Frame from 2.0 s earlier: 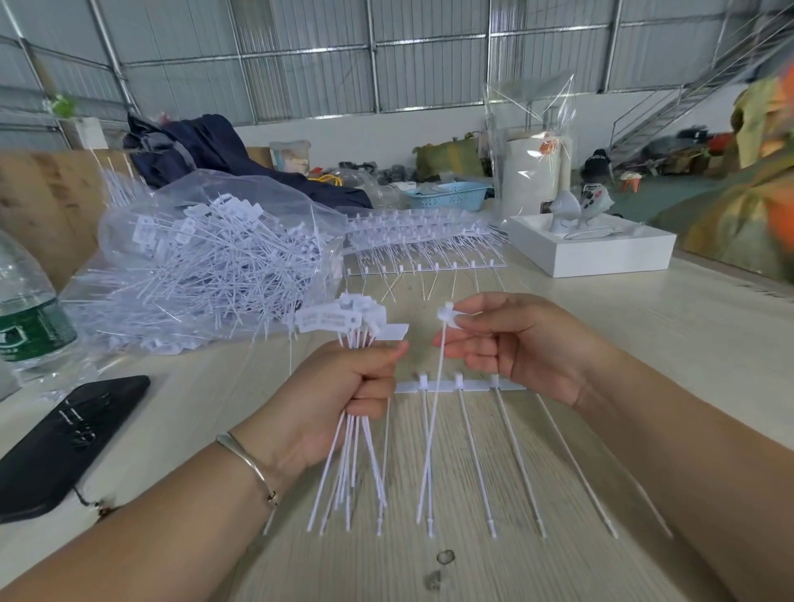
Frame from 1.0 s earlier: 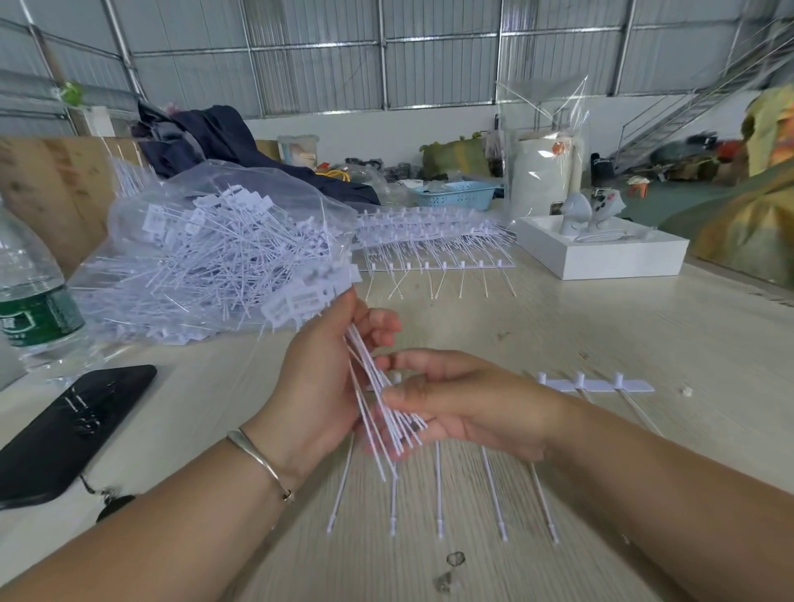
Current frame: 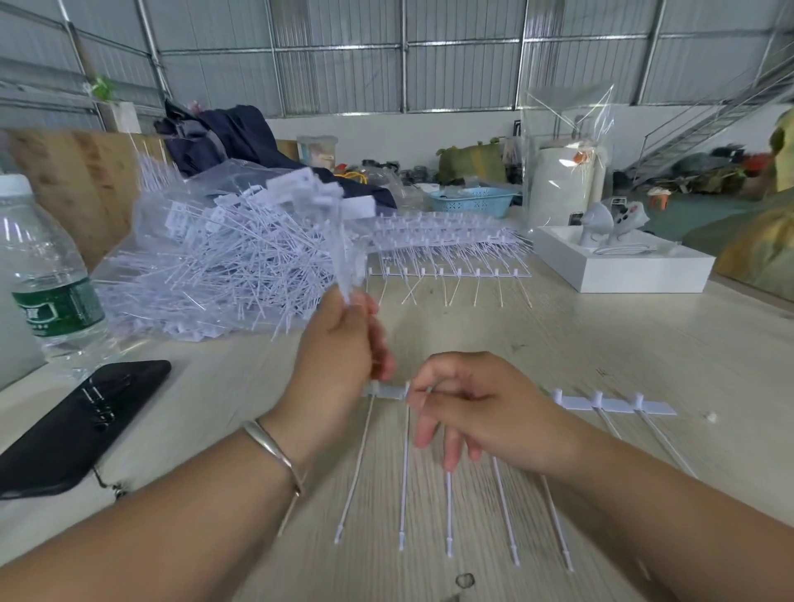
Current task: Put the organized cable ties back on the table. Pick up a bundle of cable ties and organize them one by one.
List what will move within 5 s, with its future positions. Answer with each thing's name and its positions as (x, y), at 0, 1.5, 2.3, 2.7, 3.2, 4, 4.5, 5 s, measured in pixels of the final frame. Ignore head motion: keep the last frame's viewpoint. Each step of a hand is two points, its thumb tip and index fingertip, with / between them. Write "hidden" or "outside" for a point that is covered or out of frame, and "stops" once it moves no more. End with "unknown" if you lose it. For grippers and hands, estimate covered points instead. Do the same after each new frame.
strip of joined white cable ties: (478, 453) (478, 453) (454, 417) (460, 420) (466, 421) (503, 379) (496, 397) (502, 399)
left hand: (355, 299)/(375, 314) (318, 230)/(303, 214) (401, 390)/(411, 369) (409, 393)/(401, 384) (426, 405)/(415, 400) (370, 358)/(371, 372) (378, 355)/(389, 368) (410, 359)/(424, 355)
right hand: (414, 400)/(413, 408) (443, 381)/(445, 395) (497, 379)/(488, 378) (499, 378)/(484, 375) (483, 386)/(479, 386) (536, 327)/(514, 327) (498, 318)/(477, 309) (451, 348)/(471, 377)

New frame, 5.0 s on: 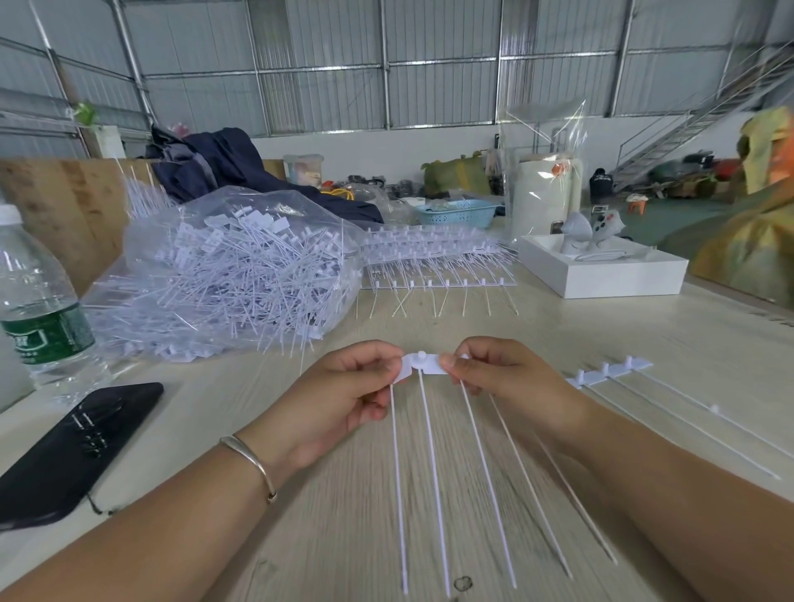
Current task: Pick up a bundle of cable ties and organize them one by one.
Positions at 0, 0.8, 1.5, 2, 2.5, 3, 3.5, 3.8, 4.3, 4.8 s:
strip of joined white cable ties: (490, 403) (489, 409) (492, 416) (498, 398) (498, 403) (498, 419) (499, 410) (497, 412) (493, 410) (489, 415)
left hand: (401, 369)/(415, 365) (426, 374)/(418, 363) (446, 371)/(466, 398) (407, 355)/(398, 368) (410, 361)/(406, 371) (398, 406)/(372, 399) (391, 374)/(367, 375) (388, 334)/(390, 373) (410, 364)/(395, 366) (436, 381)/(422, 377)
right hand: (440, 357)/(461, 384) (426, 363)/(464, 390) (422, 371)/(429, 395) (445, 353)/(470, 367) (448, 363)/(454, 359) (439, 401)/(446, 400) (450, 365)/(442, 364) (461, 369)/(445, 367) (441, 362)/(477, 392) (447, 378)/(462, 396)

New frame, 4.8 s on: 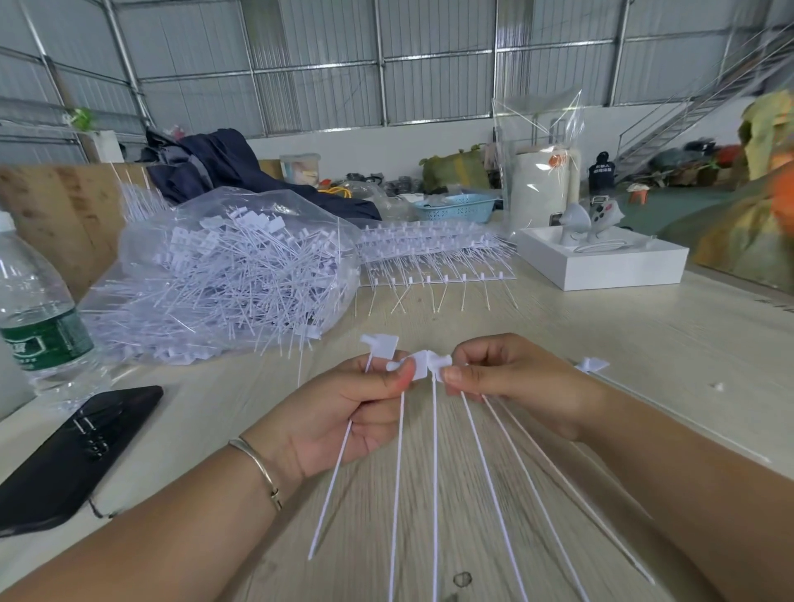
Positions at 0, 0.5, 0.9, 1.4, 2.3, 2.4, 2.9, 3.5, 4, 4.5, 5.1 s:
strip of joined white cable ties: (484, 410) (482, 418) (488, 407) (493, 400) (505, 405) (505, 405) (510, 403) (503, 395) (494, 404) stops
bundle of white cable ties: (357, 397) (373, 423) (357, 391) (333, 386) (341, 398) (344, 403) (342, 395) (366, 387) (357, 390) (360, 388) (394, 402)
left hand: (431, 377)/(418, 373) (446, 370)/(434, 425) (434, 354)/(409, 371) (394, 347)/(391, 355) (417, 399)/(414, 399) (418, 405)/(417, 412) (401, 379)/(381, 382) (396, 357)/(381, 362) (424, 368)/(398, 373) (411, 358)/(381, 367) (428, 345)/(453, 388)
right hand: (443, 374)/(459, 392) (419, 381)/(448, 396) (424, 367)/(465, 376) (446, 349)/(496, 358) (451, 373)/(455, 373) (456, 380)/(460, 377) (447, 369)/(457, 373) (460, 337)/(471, 354) (454, 343)/(464, 358) (440, 350)/(476, 370) (431, 349)/(450, 383)

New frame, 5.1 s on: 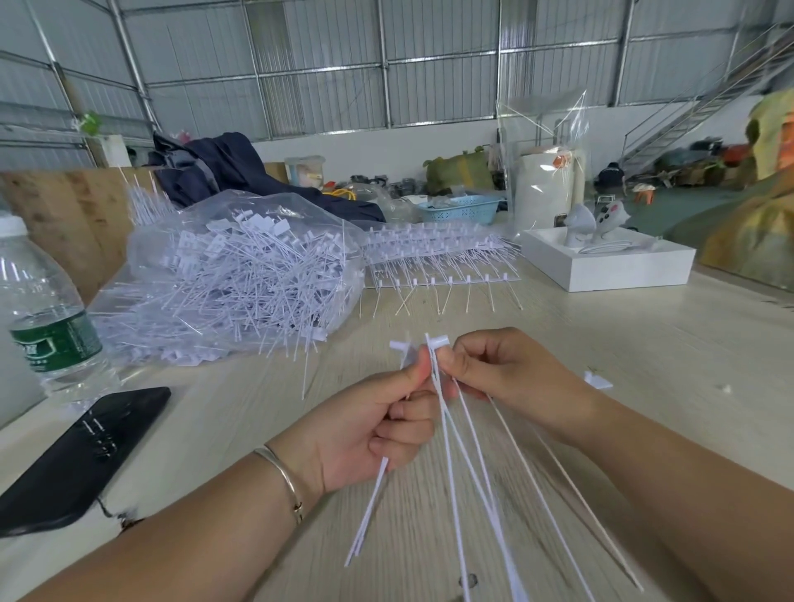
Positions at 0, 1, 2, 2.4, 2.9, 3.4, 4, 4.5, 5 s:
strip of joined white cable ties: (494, 407) (517, 407) (509, 402) (504, 401) (501, 409) (487, 405) (491, 415) (490, 403) (517, 396)
bundle of white cable ties: (399, 403) (378, 394) (371, 393) (367, 385) (376, 388) (367, 383) (401, 409) (396, 397) (383, 398)
left hand: (433, 347)/(458, 389) (438, 398)/(417, 393) (439, 372)/(424, 387) (427, 372)/(414, 364) (411, 328)/(444, 383) (419, 357)/(425, 365) (449, 364)/(456, 408) (438, 356)/(446, 391) (408, 354)/(409, 379)
right hand: (436, 351)/(455, 385) (466, 373)/(461, 371) (476, 354)/(452, 343) (460, 358)/(448, 343) (457, 371)/(441, 359) (458, 354)/(469, 377) (448, 368)/(464, 398) (441, 345)/(475, 378) (472, 343)/(471, 353)

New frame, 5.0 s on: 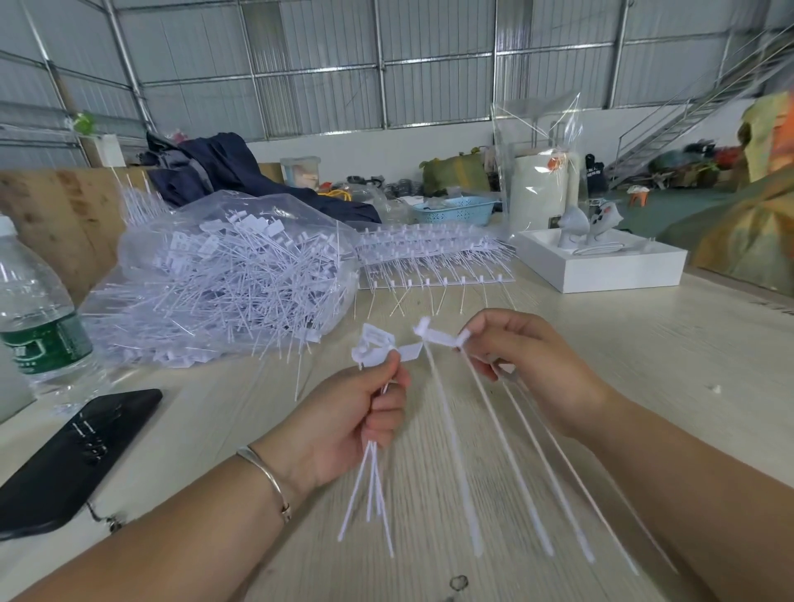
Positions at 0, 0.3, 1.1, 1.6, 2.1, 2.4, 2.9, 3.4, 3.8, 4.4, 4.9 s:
strip of joined white cable ties: (509, 397) (490, 416) (476, 412) (475, 413) (477, 407) (497, 414) (473, 423) (473, 410) (471, 409) (459, 398) (513, 410)
bundle of white cable ties: (376, 400) (354, 391) (370, 391) (379, 394) (386, 390) (369, 395) (362, 392) (368, 381) (381, 381) (366, 384) (362, 392)
left hand: (401, 356)/(402, 380) (395, 359)/(359, 358) (429, 374)/(417, 369) (433, 364)/(406, 381) (423, 343)/(433, 382) (382, 330)/(374, 362) (423, 373)/(404, 378) (424, 354)/(382, 368) (440, 359)/(413, 380) (407, 348)/(383, 365) (411, 365)/(402, 372)
right hand: (464, 344)/(464, 354) (445, 373)/(447, 371) (448, 371)/(464, 381) (446, 367)/(458, 372) (432, 352)/(442, 364) (459, 358)/(451, 352) (454, 331)/(439, 319) (446, 361)/(474, 383) (441, 357)/(453, 385) (437, 354)/(473, 364) (466, 365)/(462, 360)

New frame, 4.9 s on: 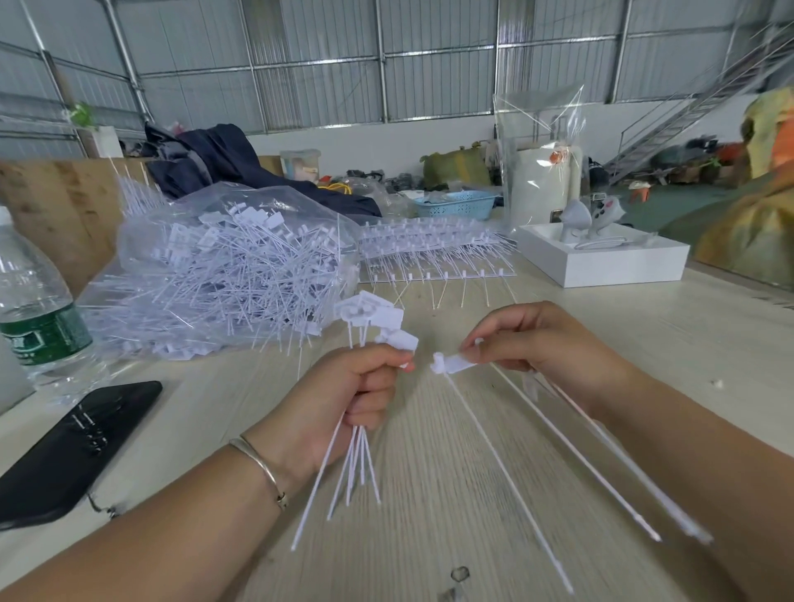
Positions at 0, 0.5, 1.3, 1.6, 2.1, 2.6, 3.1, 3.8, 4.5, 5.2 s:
strip of joined white cable ties: (515, 403) (482, 406) (457, 407) (458, 405) (440, 396) (514, 415) (486, 394) (447, 405) (441, 407) (521, 424)
bundle of white cable ties: (363, 385) (372, 390) (375, 382) (387, 393) (357, 382) (377, 390) (370, 394) (377, 394) (374, 401) (391, 415)
left hand: (412, 358)/(403, 365) (386, 320)/(388, 371) (430, 362)/(398, 367) (447, 363)/(429, 379) (407, 340)/(388, 353) (419, 388)/(387, 386) (408, 334)/(382, 377) (435, 368)/(402, 376) (425, 360)/(411, 384) (448, 420)/(418, 412)
right hand: (468, 358)/(463, 353) (465, 360)/(464, 353) (451, 367)/(451, 367) (443, 368)/(446, 370) (441, 368)/(444, 364) (459, 376)/(457, 379) (486, 351)/(470, 347) (453, 367)/(460, 371) (445, 358)/(447, 360) (468, 396)/(457, 394)

